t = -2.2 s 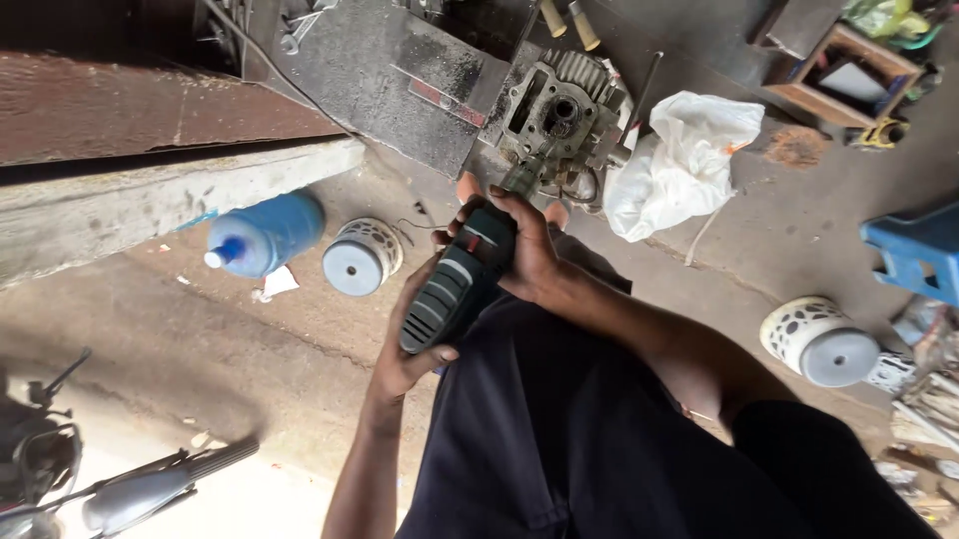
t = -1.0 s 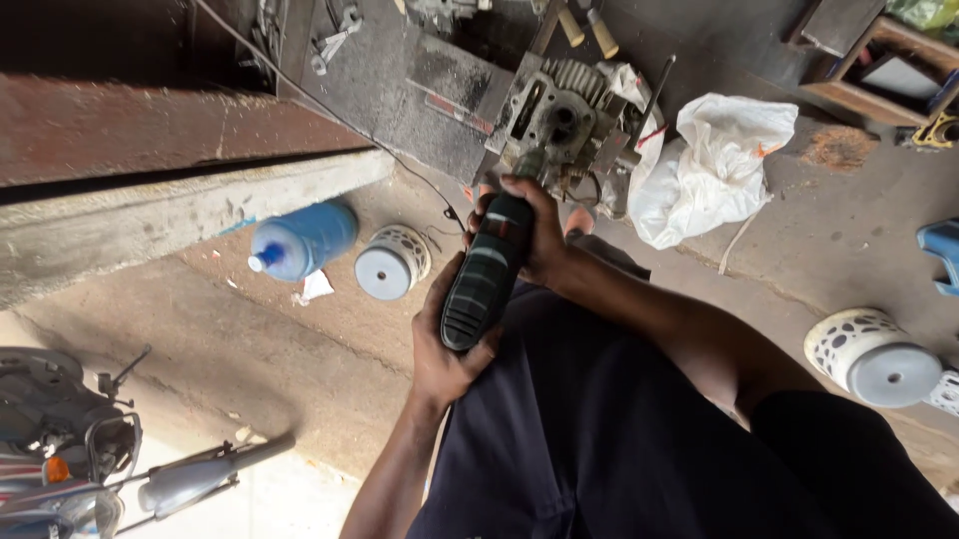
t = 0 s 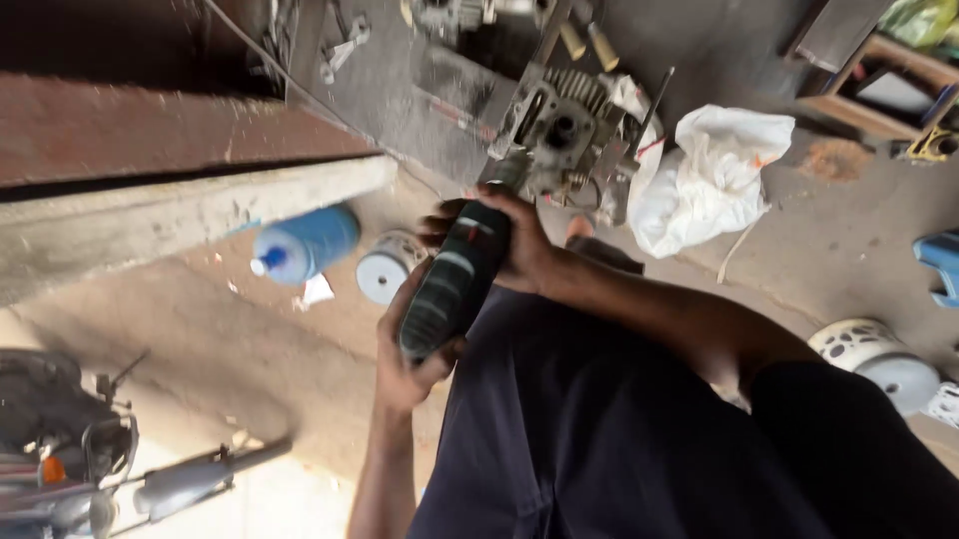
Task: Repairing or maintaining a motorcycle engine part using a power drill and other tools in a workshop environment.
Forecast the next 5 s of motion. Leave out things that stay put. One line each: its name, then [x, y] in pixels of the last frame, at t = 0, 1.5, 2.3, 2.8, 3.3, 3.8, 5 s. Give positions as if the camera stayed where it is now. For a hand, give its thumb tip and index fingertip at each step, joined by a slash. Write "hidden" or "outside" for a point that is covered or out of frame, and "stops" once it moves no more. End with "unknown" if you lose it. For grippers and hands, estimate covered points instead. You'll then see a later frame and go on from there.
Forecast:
dark green corded power drill: [465, 266] [485, 256] [489, 257] [490, 253] [491, 246] [491, 233] [492, 215]
left hand: [456, 344]/[432, 262] [494, 327]/[454, 257] [497, 323]/[455, 255] [499, 322]/[456, 253] [502, 315]/[454, 248] [492, 304]/[460, 224] [473, 282]/[466, 206]
right hand: [470, 194]/[440, 220] [497, 185]/[470, 215] [498, 185]/[471, 211] [502, 184]/[476, 213] [499, 174]/[472, 204] [513, 170]/[494, 171] [540, 156]/[502, 175]

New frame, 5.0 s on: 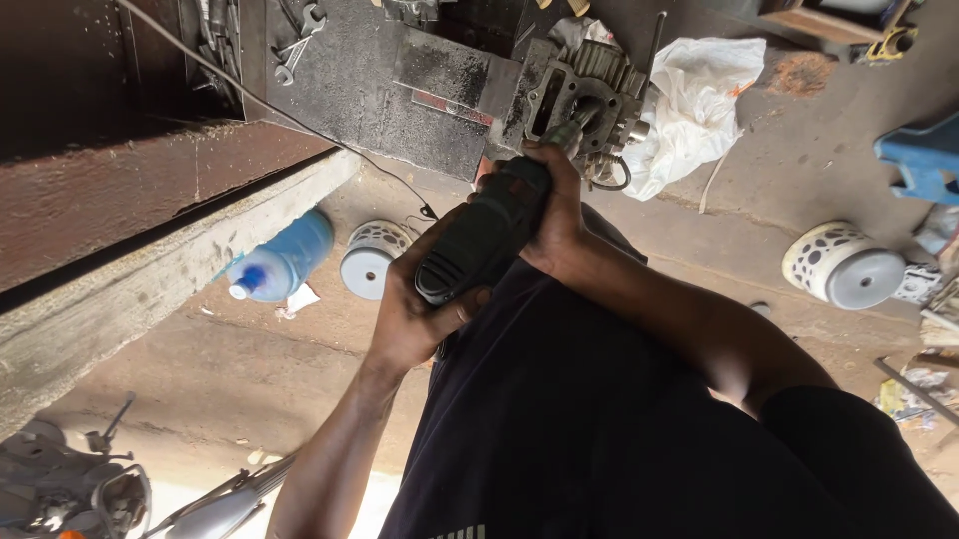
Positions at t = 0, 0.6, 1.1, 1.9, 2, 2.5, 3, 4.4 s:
dark green corded power drill: [491, 222] [468, 248] [480, 259] [479, 245] [478, 246] [477, 253] [484, 248] [493, 243]
left hand: [486, 301]/[463, 216] [474, 337]/[431, 245] [486, 331]/[450, 245] [481, 316]/[454, 226] [479, 315]/[449, 228] [484, 324]/[452, 233] [496, 319]/[457, 232] [507, 315]/[463, 228]
right hand: [533, 148]/[495, 172] [516, 218]/[554, 194] [499, 294]/[471, 218] [487, 277]/[474, 202] [487, 279]/[474, 201] [490, 283]/[475, 209] [501, 279]/[477, 199] [506, 281]/[476, 198]

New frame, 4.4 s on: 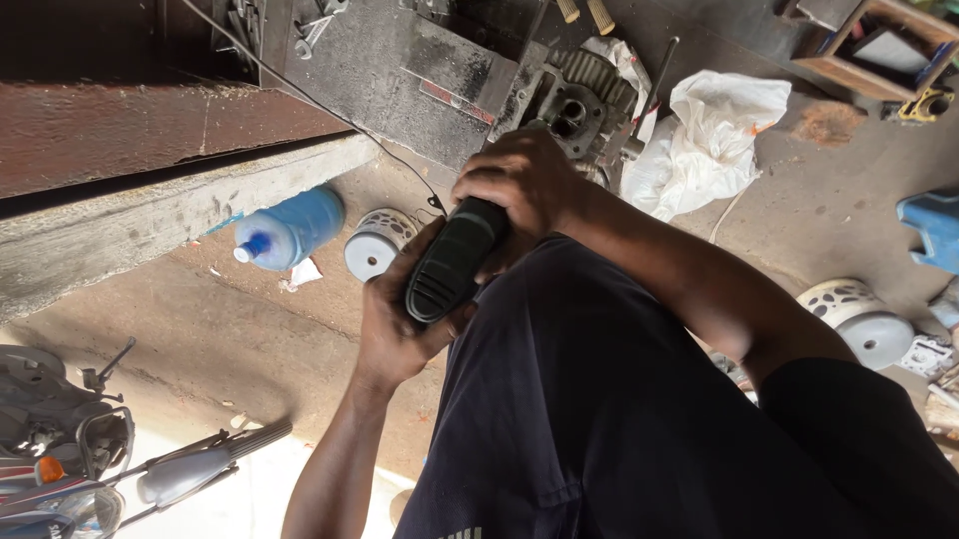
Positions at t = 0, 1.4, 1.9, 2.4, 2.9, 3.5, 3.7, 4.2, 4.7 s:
dark green corded power drill: [468, 244] [569, 114] [573, 98] [575, 97] [586, 118] [586, 119] [577, 118] [592, 111] [569, 129]
left hand: [469, 315]/[440, 226] [569, 184]/[567, 96] [570, 160]/[563, 75] [574, 156]/[567, 72] [587, 171]/[596, 77] [588, 173]/[602, 73] [586, 172]/[593, 76] [609, 167]/[602, 79] [586, 194]/[592, 97]
right hand: [475, 283]/[458, 198] [592, 148]/[555, 90] [575, 139]/[561, 74] [569, 133]/[570, 69] [582, 149]/[574, 79] [572, 158]/[579, 83] [565, 150]/[572, 77] [589, 141]/[576, 75] [549, 160]/[569, 89]

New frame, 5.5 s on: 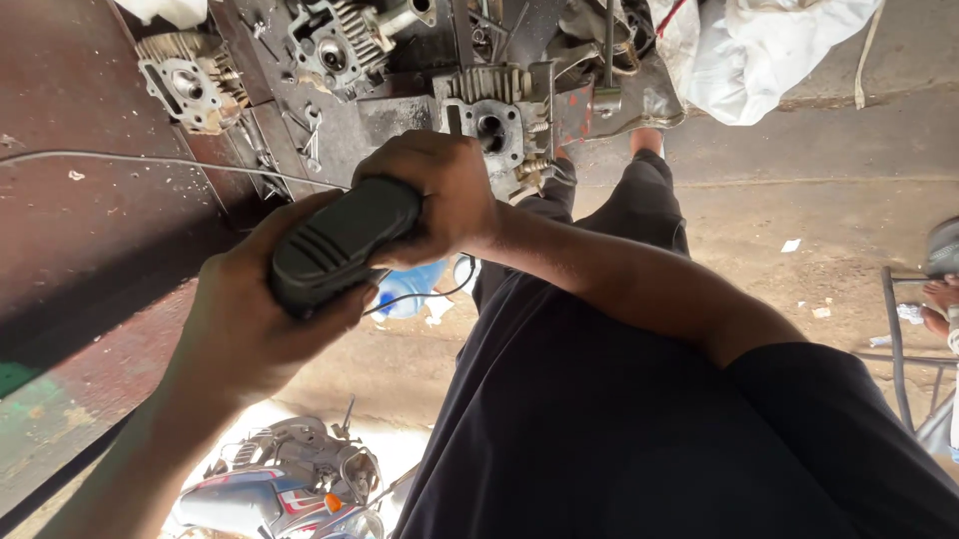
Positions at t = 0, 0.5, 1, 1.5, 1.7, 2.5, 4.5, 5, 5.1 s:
dark green corded power drill: [360, 234] [356, 248] [381, 294] [365, 278] [334, 287] [327, 238] [415, 88] [333, 235] [315, 303]
left hand: [365, 294]/[341, 207] [360, 307]/[328, 220] [400, 340]/[366, 284] [380, 323]/[339, 264] [353, 329]/[321, 268] [326, 295]/[328, 242] [364, 185]/[345, 149] [396, 263]/[393, 220] [373, 298]/[386, 274]
right hand: [369, 255]/[362, 182] [365, 273]/[357, 196] [387, 329]/[375, 259] [371, 315]/[365, 243] [334, 325]/[316, 236] [311, 263]/[350, 206] outside [415, 214]/[393, 151] [398, 245]/[369, 184]

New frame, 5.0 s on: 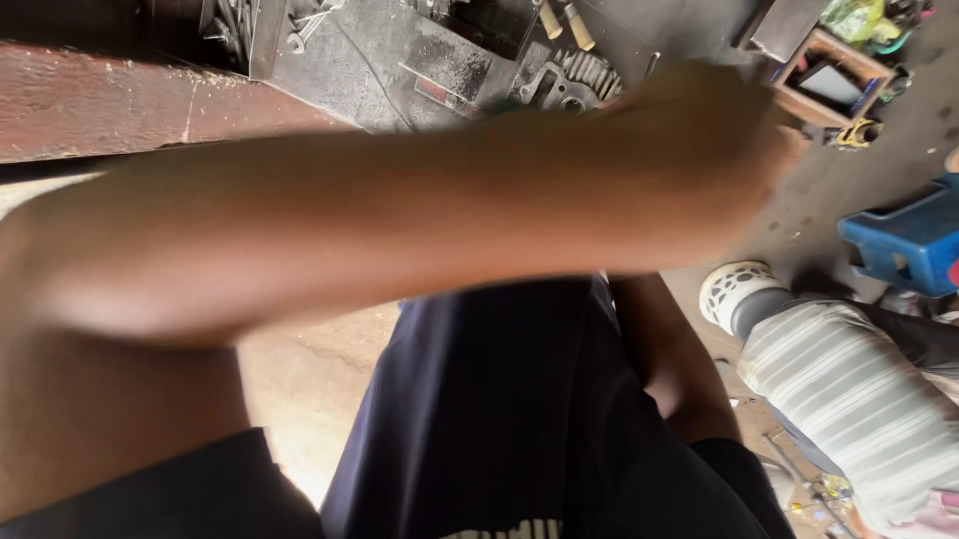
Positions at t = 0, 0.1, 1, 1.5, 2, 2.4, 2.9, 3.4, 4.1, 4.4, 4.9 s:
dark green corded power drill: [502, 111] [428, 159] [486, 230] [447, 68] [467, 236] [488, 228] [486, 214] [488, 216] [504, 193] [496, 185] [483, 195]
left hand: [670, 201]/[679, 163] [615, 213]/[637, 200] [488, 281]/[513, 226] [431, 228]/[417, 184] [487, 297]/[429, 249] [501, 283]/[456, 242] [488, 270]/[451, 228] [498, 269]/[454, 231] [510, 245]/[477, 198] [488, 238]/[472, 187] [464, 246]/[453, 185]
right hand: [572, 158]/[618, 97] [547, 172]/[578, 101] [506, 219]/[495, 197] [529, 75]/[531, 49] [468, 142]/[459, 173] [476, 156]/[490, 166] [485, 135]/[495, 148] [480, 146]/[489, 157] [501, 129]/[513, 131] [513, 129]/[520, 133] [509, 140]/[487, 156]

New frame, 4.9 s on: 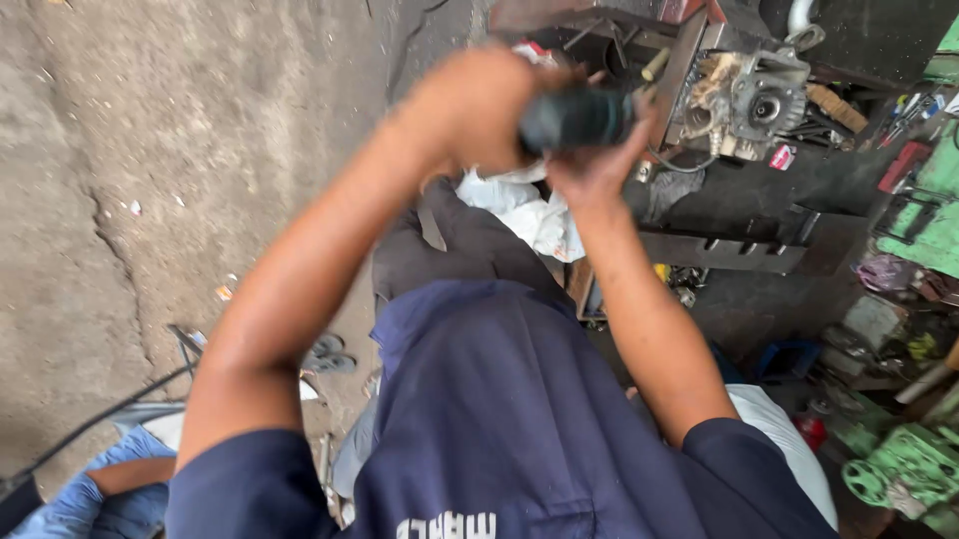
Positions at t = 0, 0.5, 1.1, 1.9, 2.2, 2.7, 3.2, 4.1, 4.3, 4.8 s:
dark green corded power drill: [577, 120] [561, 155] [599, 196] [558, 162] [560, 159] [566, 156] [572, 130] [583, 102] [587, 120] [571, 155]
left hand: [522, 157]/[581, 81] [497, 230]/[543, 153] [595, 241]/[627, 199] [507, 236]/[548, 155] [510, 228]/[550, 152] [516, 217]/[560, 152] [528, 208]/[554, 108] [540, 191]/[556, 83] [542, 212]/[565, 104] [523, 252]/[547, 144]
right hand: [646, 93]/[596, 79] [629, 94]/[584, 92] [645, 126]/[615, 131] [617, 98]/[573, 100] [624, 101]/[578, 99] [637, 94]/[591, 89] [638, 60]/[585, 72] [644, 24]/[596, 39] [653, 28]/[595, 37] [642, 48]/[582, 54]

